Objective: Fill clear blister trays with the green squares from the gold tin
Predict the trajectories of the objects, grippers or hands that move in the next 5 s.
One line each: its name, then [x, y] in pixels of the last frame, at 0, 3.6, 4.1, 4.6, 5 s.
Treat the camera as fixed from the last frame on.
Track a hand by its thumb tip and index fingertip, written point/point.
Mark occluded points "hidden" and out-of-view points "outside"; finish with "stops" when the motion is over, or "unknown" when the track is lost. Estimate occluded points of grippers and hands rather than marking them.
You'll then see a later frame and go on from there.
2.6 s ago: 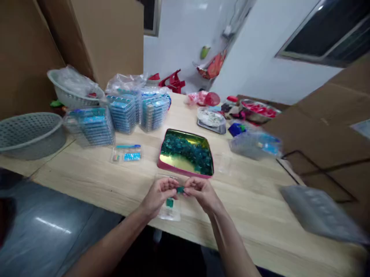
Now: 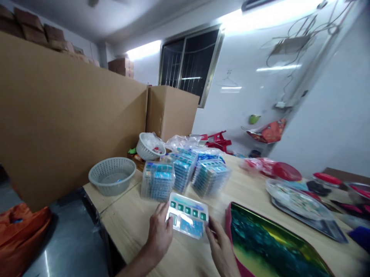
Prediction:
left hand: [168, 214]/[172, 200] outside unknown

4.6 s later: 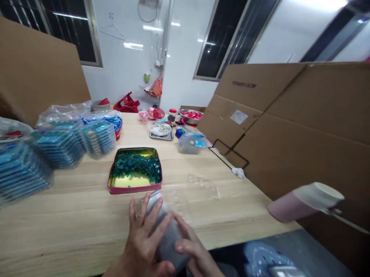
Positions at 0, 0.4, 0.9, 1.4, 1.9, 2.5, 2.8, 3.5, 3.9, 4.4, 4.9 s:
stack of empty clear blister trays: [165, 231] [135, 230] [145, 231] [145, 231] [146, 230] [145, 230] [145, 231] [144, 230] [144, 232] [142, 232] [141, 234]
empty clear blister tray: [175, 202] [175, 202] [197, 190] [189, 186] stops
empty clear blister tray: hidden hidden hidden hidden hidden hidden hidden [151, 215] [171, 178] stops
left hand: [171, 263]/[169, 215] [137, 239]/[139, 210] [148, 244]/[149, 212] [149, 241]/[150, 211] [150, 242]/[151, 211] [150, 244]/[150, 211] [149, 244]/[150, 211] [148, 244]/[149, 211] [148, 245]/[149, 212] [147, 246]/[148, 211] [145, 248]/[147, 212]
right hand: [179, 243]/[170, 211] [155, 226]/[158, 209] [186, 196]/[188, 186] [155, 221]/[156, 225] [154, 223]/[155, 226] [180, 195]/[184, 199] [153, 220]/[155, 225] [157, 212]/[162, 219] [159, 208]/[162, 214] [150, 221]/[155, 228] [150, 221]/[154, 228]

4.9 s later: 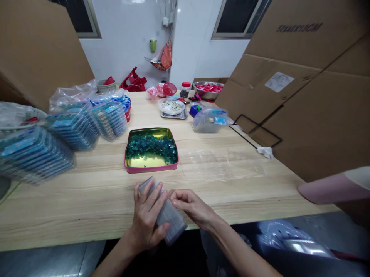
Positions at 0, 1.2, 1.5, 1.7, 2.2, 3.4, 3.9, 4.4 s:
empty clear blister tray: hidden [175, 204] [206, 165] [215, 161] [215, 161] hidden hidden hidden
empty clear blister tray: hidden hidden hidden hidden [171, 207] [202, 146] [210, 147] [210, 147]
right hand: [172, 201]/[176, 207] [177, 199]/[182, 203] [206, 169]/[210, 174] [184, 180]/[187, 182] [169, 198]/[171, 203] [194, 161]/[197, 163] [164, 198]/[169, 202] [163, 199]/[167, 203]

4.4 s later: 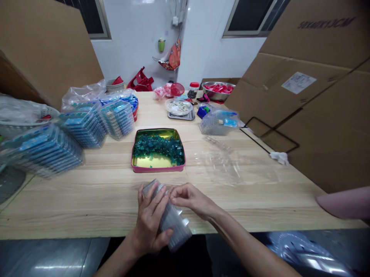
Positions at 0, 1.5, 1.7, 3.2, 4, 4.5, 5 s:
stack of empty clear blister trays: [168, 216] [169, 216] [169, 216] [164, 205] [167, 216] stops
empty clear blister tray: [175, 206] [209, 202] stops
empty clear blister tray: hidden hidden [176, 208] [245, 168] [248, 173] hidden hidden
left hand: [172, 231]/[170, 195] [173, 230]/[170, 195] [172, 230]/[170, 196] [167, 218]/[168, 198] [168, 226]/[169, 200] [170, 229]/[168, 198] [171, 231]/[168, 198]
right hand: [171, 201]/[174, 206] [172, 201]/[175, 206] [171, 202]/[174, 207] [256, 167]/[252, 166] [249, 189]/[240, 182] [176, 207]/[177, 214] [173, 209]/[176, 215]

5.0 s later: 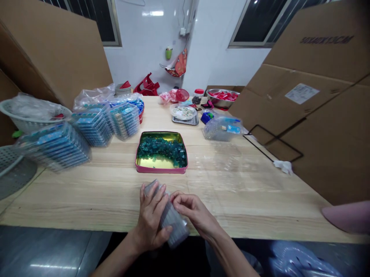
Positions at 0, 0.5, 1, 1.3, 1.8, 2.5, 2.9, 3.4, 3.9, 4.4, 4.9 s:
empty clear blister tray: hidden hidden [182, 202] [236, 199] [240, 206] [244, 205] stops
empty clear blister tray: hidden hidden hidden hidden hidden hidden [182, 211] [288, 205] [294, 221] [278, 206] [278, 206]
right hand: [175, 205]/[177, 213] [172, 204]/[177, 214] [183, 201]/[189, 208] [236, 201]/[239, 210] [248, 222]/[241, 224] [176, 209]/[178, 213] [173, 209]/[176, 214] [260, 193]/[261, 201] [294, 233]/[287, 234] [215, 200]/[214, 204] [177, 213]/[178, 217]

